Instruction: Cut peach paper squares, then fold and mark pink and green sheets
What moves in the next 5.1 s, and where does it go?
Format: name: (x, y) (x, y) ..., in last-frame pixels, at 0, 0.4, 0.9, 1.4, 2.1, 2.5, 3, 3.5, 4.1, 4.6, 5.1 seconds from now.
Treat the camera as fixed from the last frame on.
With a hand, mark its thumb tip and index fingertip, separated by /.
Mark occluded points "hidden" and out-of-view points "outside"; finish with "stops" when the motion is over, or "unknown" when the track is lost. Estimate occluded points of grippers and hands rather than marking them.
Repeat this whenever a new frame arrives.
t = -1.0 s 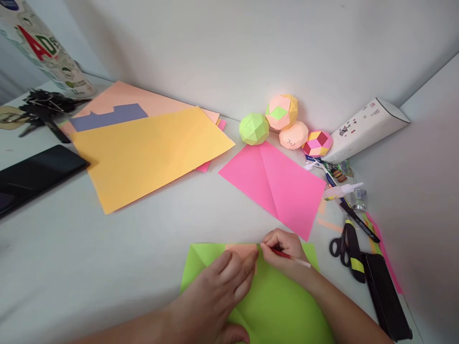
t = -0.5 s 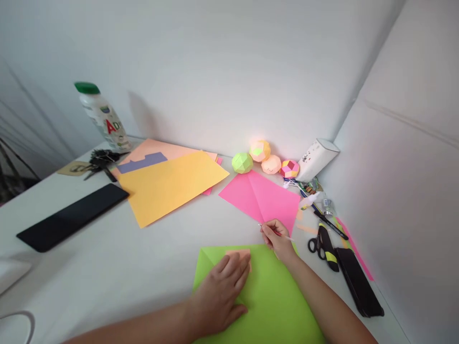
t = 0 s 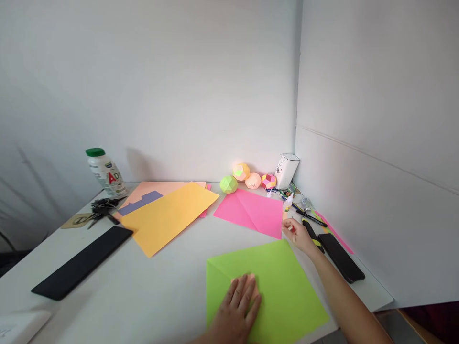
green paper sheet: (264, 291) (265, 293) (264, 296) (266, 296) (250, 257) (247, 254) (243, 251) stops
small peach paper square: (250, 282) (251, 283) (251, 285) (252, 285) (240, 271) (234, 263) (219, 280) (214, 288) (210, 291) stops
red pen: (293, 230) (289, 247) (291, 249) (291, 250) (278, 227) (249, 251) (249, 260) (237, 288) (235, 297) stops
left hand: outside/(263, 295) outside/(264, 297) outside/(263, 300) outside/(264, 300) (247, 289)/(247, 255) (229, 287)/(240, 263) (215, 280)/(220, 290) (207, 281)/(209, 281) (203, 291)/(201, 292) stops
right hand: (279, 231)/(281, 227) (283, 254)/(280, 243) (284, 257)/(283, 247) (285, 258)/(284, 247) (272, 229)/(273, 225) (243, 248)/(242, 245) (240, 253)/(240, 256) (226, 285)/(221, 286) (224, 294)/(219, 295) stops

